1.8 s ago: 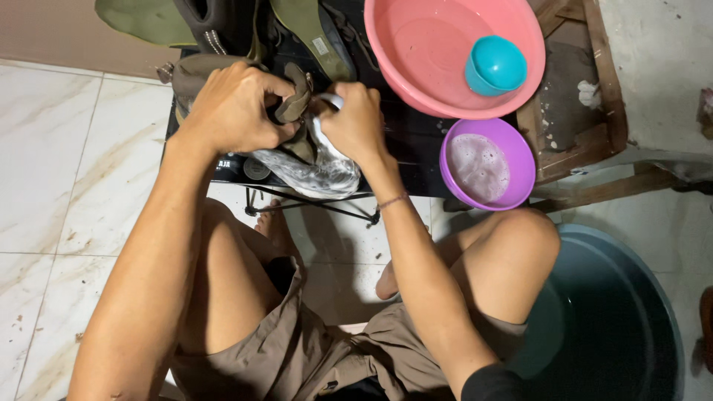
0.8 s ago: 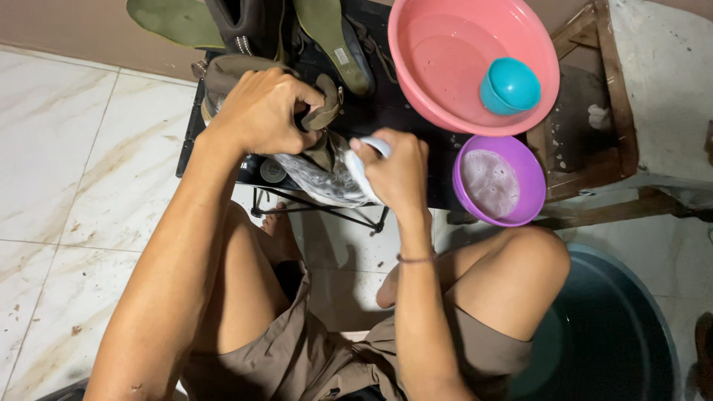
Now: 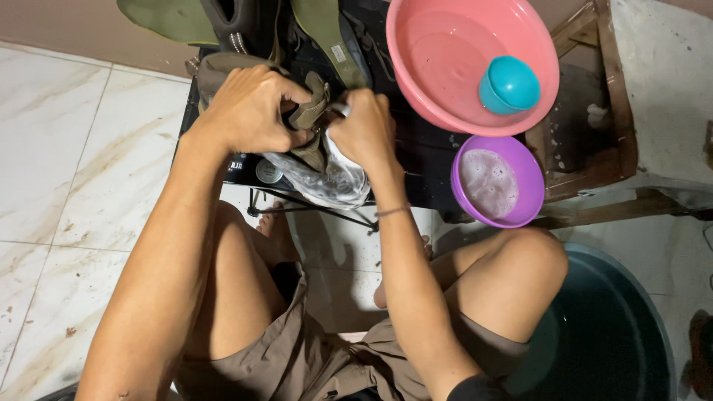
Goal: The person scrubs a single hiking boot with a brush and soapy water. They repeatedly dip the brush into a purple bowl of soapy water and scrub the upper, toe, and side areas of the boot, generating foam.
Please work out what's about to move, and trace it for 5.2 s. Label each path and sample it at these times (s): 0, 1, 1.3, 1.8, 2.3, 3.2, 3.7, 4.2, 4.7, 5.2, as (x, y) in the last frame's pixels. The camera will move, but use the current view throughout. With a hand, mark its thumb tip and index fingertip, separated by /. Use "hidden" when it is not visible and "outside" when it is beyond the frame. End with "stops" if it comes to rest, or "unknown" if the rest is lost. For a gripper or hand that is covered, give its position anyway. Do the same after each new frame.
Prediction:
soapy brown hiking boot: (296, 151) (303, 147) (303, 148) (300, 148) (300, 146) (282, 133) (290, 134) (270, 133) (289, 132) (287, 130)
white and pale blue scrub brush: (336, 131) (368, 149) (383, 189) (379, 187) (360, 145) (323, 120) (339, 100) (301, 127) (342, 119) (333, 135)
left hand: (300, 137)/(278, 122) (304, 129)/(286, 124) (303, 133)/(281, 124) (304, 131)/(287, 126) (306, 130)/(273, 115) (306, 79)/(297, 98) (300, 74)/(307, 84) (294, 72)/(302, 87) stops
right hand: (344, 125)/(338, 115) (366, 117)/(380, 143) (392, 155)/(402, 188) (377, 154)/(387, 180) (354, 114)/(362, 127) (328, 95)/(328, 114) (339, 72)/(355, 106) (285, 120)/(306, 138) (328, 111)/(344, 128) (320, 128)/(346, 151)

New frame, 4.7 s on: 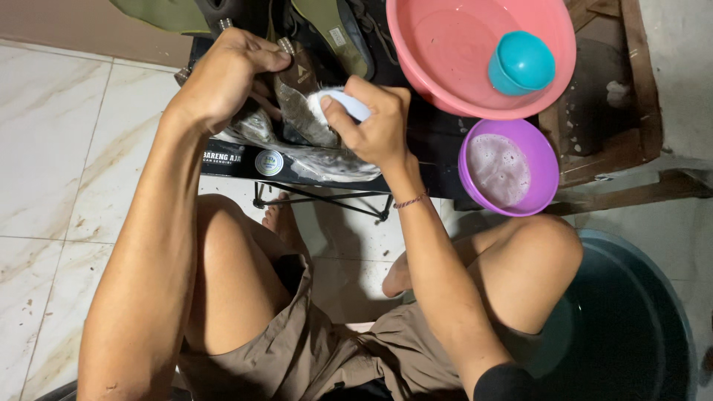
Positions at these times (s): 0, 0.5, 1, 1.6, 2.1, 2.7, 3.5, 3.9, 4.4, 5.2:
soapy brown hiking boot: (285, 123) (283, 120) (293, 118) (303, 113) (300, 123) (292, 123) (270, 127) (278, 124) (281, 125) (287, 123)
white and pale blue scrub brush: (340, 107) (330, 124) (409, 124) (491, 167) (500, 161) (473, 115) (291, 105) (304, 86) (321, 99) (331, 93)
left hand: (291, 61)/(301, 77) (289, 58)/(297, 78) (289, 55)/(298, 77) (288, 56)/(285, 69) (277, 53)/(263, 51) (281, 46)/(264, 33) (277, 49)/(249, 26) (279, 65)/(258, 36) (289, 61)/(272, 43) (284, 53)/(257, 36)
right hand: (325, 98)/(342, 116) (316, 117)/(345, 141) (421, 92)/(412, 102) (502, 139)/(486, 150) (527, 128)/(509, 142) (526, 98)/(496, 117) (299, 92)/(307, 110) (315, 57)/(323, 91) (351, 68)/(343, 101) (345, 53)/(347, 90)

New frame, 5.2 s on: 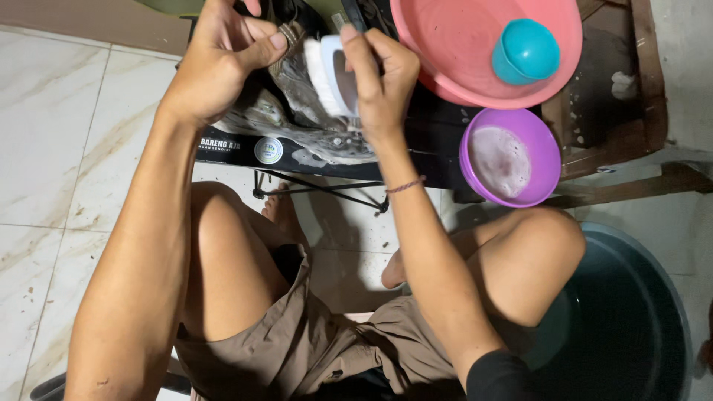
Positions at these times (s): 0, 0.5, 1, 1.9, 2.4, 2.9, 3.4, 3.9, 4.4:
soapy brown hiking boot: (287, 107) (294, 106) (296, 104) (290, 109) (295, 120) (294, 116) (297, 114) (327, 110) (330, 108)
white and pale blue scrub brush: (333, 76) (351, 75) (343, 50) (328, 67) (318, 57) (296, 44) (315, 44) (376, 45) (382, 53)
left hand: (285, 35)/(257, 15) (282, 37)/(252, 16) (288, 47)/(255, 19) (290, 38)/(263, 20) (315, 94)/(279, 29) (302, 86)/(270, 16) (312, 93)/(274, 22) (332, 75)/(308, 1) (320, 69)/outside
right hand: (348, 33)/(349, 73) (363, 27)/(385, 73) (376, 6)/(371, 49) (347, 18)/(367, 70) (321, 11)/(329, 42) (282, 3)/(311, 38) outside/(313, 11) outside/(413, 48) (413, 6)/(423, 61)

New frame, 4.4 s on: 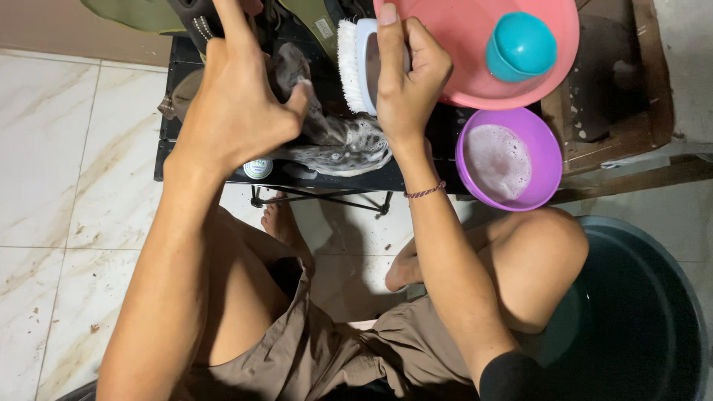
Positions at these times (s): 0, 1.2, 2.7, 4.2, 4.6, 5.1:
soapy brown hiking boot: (312, 125) (297, 125) (290, 118) (287, 116) (291, 121) (297, 123)
white and pale blue scrub brush: (363, 65) (315, 76) (333, 96) (335, 126) (338, 112) (356, 114)
left hand: (299, 85)/(258, 10) (285, 88)/(255, 18) (297, 70)/(240, 21) (303, 65)/(244, 22) (306, 65)/(253, 21) (309, 66)/(258, 24)
right hand: (391, 14)/(407, 70) (305, 17)/(343, 67) (344, 49)/(359, 99) (323, 114)/(346, 142) (331, 79)/(362, 121) (344, 77)/(382, 116)

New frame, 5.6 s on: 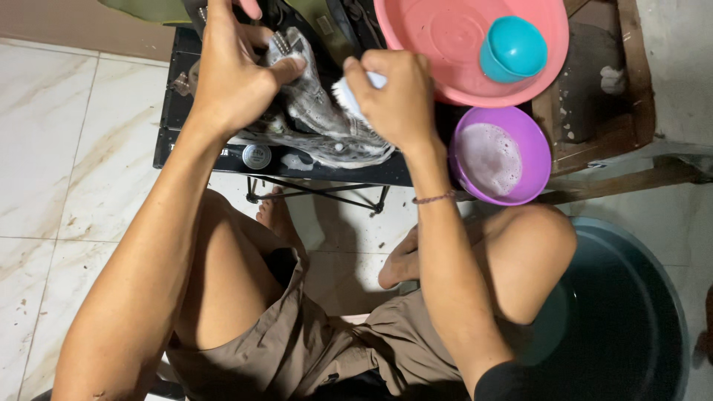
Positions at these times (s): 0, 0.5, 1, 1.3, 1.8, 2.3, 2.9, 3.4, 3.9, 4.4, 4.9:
soapy brown hiking boot: (292, 114) (296, 113) (296, 109) (298, 109) (288, 110) (293, 108) (303, 106) (292, 103) (315, 95) (316, 97) (280, 131)
white and pale blue scrub brush: (354, 94) (369, 100) (378, 100) (383, 118) (346, 131) (366, 108) (356, 85) (327, 87) (255, 122) (242, 128) (284, 98)
left hand: (303, 59)/(255, 18) (299, 59)/(252, 19) (296, 52)/(245, 10) (293, 64)/(290, 24) (278, 139)/(295, 55) (296, 80)/(273, 35) (291, 54)/(273, 28) (285, 43)/(289, 31) (283, 55)/(296, 34) (281, 56)/(277, 52) (285, 70)/(288, 60)
right hand: (350, 58)/(381, 93) (364, 60)/(397, 94) (380, 80)/(399, 112) (384, 95)/(403, 128) (355, 100)/(374, 146) (376, 68)/(386, 113) (349, 63)/(354, 72) (309, 72)/(314, 79) (239, 107)/(248, 112) (232, 114)/(233, 107) (263, 89)/(269, 89)

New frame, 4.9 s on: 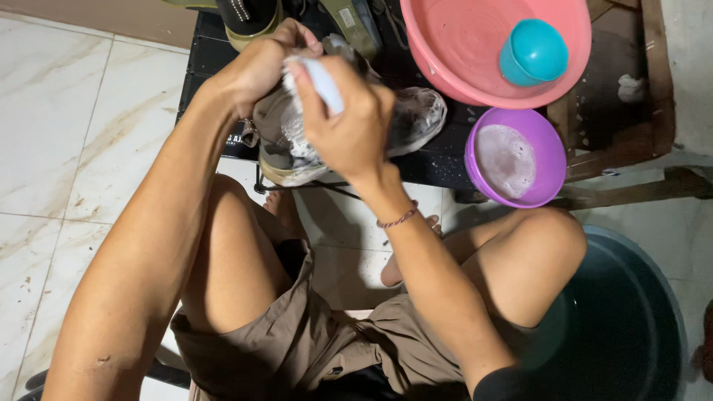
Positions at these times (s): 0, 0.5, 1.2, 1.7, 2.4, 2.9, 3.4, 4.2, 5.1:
soapy brown hiking boot: (301, 120) (315, 117) (328, 111) (328, 102) (339, 101) (338, 70) (349, 75) (351, 73) (342, 82)
white and pale blue scrub brush: (314, 85) (337, 74) (407, 98) (369, 99) (375, 102) (349, 114) (341, 138) (347, 149) (347, 158)
left hand: (310, 59)/(313, 49) (315, 66)/(305, 43) (313, 50)/(287, 31) (314, 44)/(304, 35) (329, 82)/(304, 96) (316, 50)/(296, 69) (314, 44)/(295, 64) (320, 45)/(305, 65) (311, 55)/(298, 69)
right hand: (295, 74)/(300, 75) (315, 55)/(320, 57) (429, 63)/(417, 88) (374, 68)/(370, 81) (394, 69)/(383, 95) (352, 86)/(348, 102) (345, 110)/(342, 118) (360, 118)/(354, 129) (347, 136)/(358, 161)

